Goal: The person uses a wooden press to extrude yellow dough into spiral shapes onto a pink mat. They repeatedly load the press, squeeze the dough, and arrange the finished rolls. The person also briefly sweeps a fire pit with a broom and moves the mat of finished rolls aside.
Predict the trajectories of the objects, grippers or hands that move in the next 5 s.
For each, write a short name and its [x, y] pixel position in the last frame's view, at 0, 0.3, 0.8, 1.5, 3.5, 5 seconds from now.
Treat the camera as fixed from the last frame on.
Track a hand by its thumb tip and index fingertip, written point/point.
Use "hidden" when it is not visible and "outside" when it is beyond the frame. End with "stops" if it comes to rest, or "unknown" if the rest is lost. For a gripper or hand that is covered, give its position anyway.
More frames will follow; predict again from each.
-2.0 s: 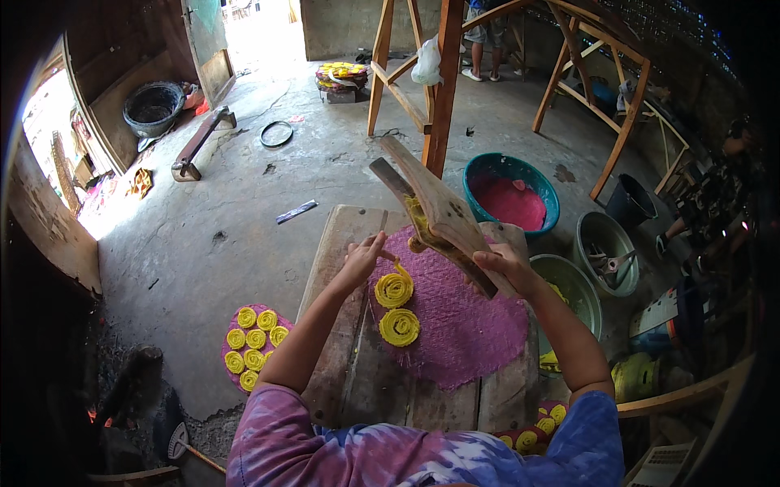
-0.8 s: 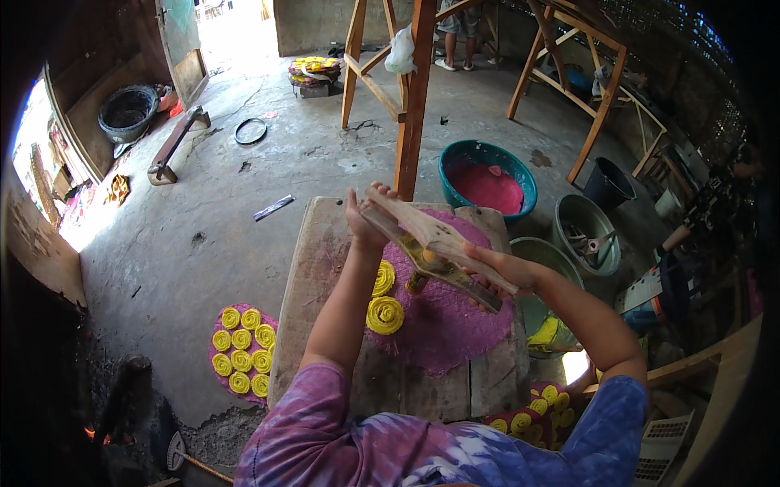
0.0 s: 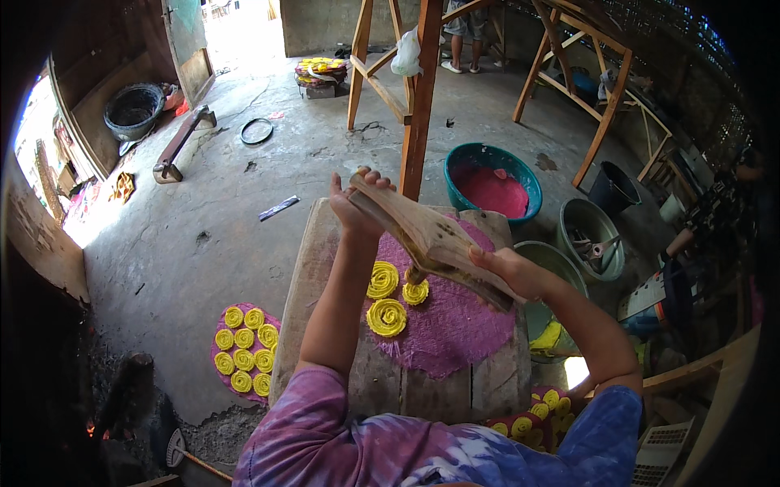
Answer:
wooden press plunger with white piston: [436, 235] [461, 234] [481, 222] [488, 230] [487, 294] [483, 288]
wooden press barrel with brass nozzle: [423, 259] [444, 255] [463, 242] [468, 247] [471, 314] [458, 307]
left hand: [339, 173]/[361, 173] [367, 165]/[388, 169] [425, 224]/[439, 246] [400, 302]/[398, 281] [400, 207]/[440, 223] [443, 336]/[451, 293]
right hand: [478, 249]/[475, 286] [497, 252]/[492, 281] [517, 244]/[501, 272] [526, 264]/[506, 287] [526, 314]/[511, 337] [532, 325]/[504, 344]

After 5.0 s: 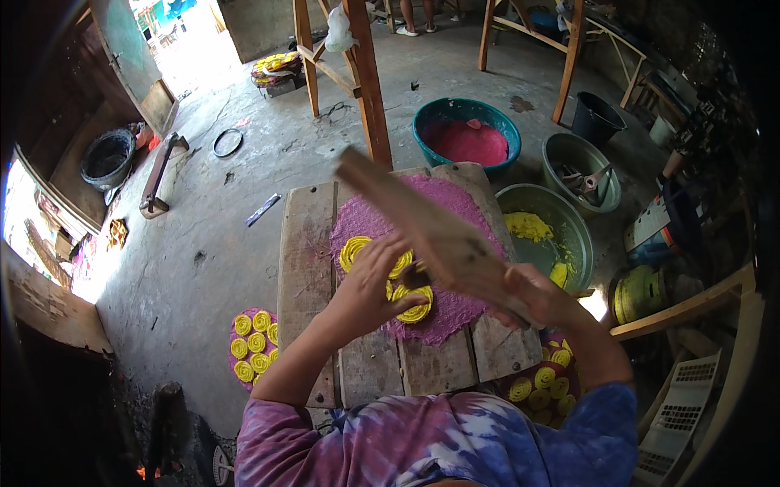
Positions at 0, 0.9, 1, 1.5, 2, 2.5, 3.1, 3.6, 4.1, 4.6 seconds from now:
wooden press plunger with white piston: [448, 243] [451, 268] [501, 264] [461, 165] [474, 210] [504, 207] [338, 166] [318, 199] [277, 217] [265, 247]
wooden press barrel with brass nozzle: [427, 268] [441, 286] [416, 274] [342, 138] [432, 163] [474, 168] [419, 184] [428, 220] [374, 191] [340, 177]
dough spatula: hidden hidden hidden [582, 293] [550, 282] [550, 282] [562, 262] [500, 206] [477, 179] [451, 196]
lump of yellow dough: hidden hidden hidden hidden [541, 289] [542, 290] [538, 233] [473, 200] [395, 176] [354, 166]
left hand: [421, 300]/[421, 255] [462, 328]/[473, 320] [428, 304]/[434, 291] [363, 155]/[375, 140] [457, 186]/[449, 166] [494, 198]/[493, 175] [424, 179]/[422, 156] [435, 205]/[431, 183] [387, 199]/[363, 168] [370, 182]/[355, 165]
right hand: [508, 274]/[487, 299] [423, 293]/[415, 256] [465, 217]/[468, 187] [540, 186]/[525, 182] [563, 291]/[564, 287] [563, 283]/[563, 283] [591, 280]/[580, 276] [543, 226]/[529, 202] [550, 215]/[529, 186] [518, 216]/[498, 187]

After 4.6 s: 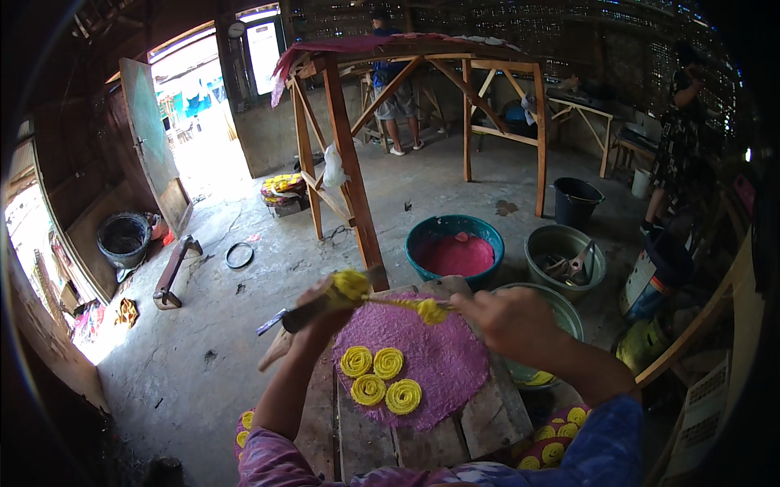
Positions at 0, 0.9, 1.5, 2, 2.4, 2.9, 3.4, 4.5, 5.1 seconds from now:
wooden press plunger with white piston: [280, 345] [306, 322] [356, 321] [490, 337] [436, 338] [476, 344] [501, 320] [468, 314] [497, 321]
wooden press barrel with brass nozzle: [341, 295] [374, 284] [285, 257] [360, 313] [402, 376] [427, 377] [468, 348] [444, 334] [477, 345]
dough spatula: [417, 306] [418, 310] [545, 369] stops
lump of yellow dough: [351, 286] [386, 275] [372, 297] [360, 314] hidden hidden hidden hidden hidden
left hand: [364, 298]/[352, 284] [388, 284]/[369, 266] [311, 275]/[310, 264] [386, 317]/[384, 301] [430, 397]/[432, 372] [438, 417]/[458, 371] [427, 257]/[455, 250] [372, 259]/[396, 254] [405, 269]/[416, 268]
right hand: [473, 314]/[454, 294] [440, 337]/[430, 320] [535, 349]/[539, 344] [512, 321]/[465, 323] [449, 395]/[454, 312] [526, 380]/[462, 396] [542, 335]/[494, 378] [506, 333]/[496, 362] [515, 344]/[487, 356]

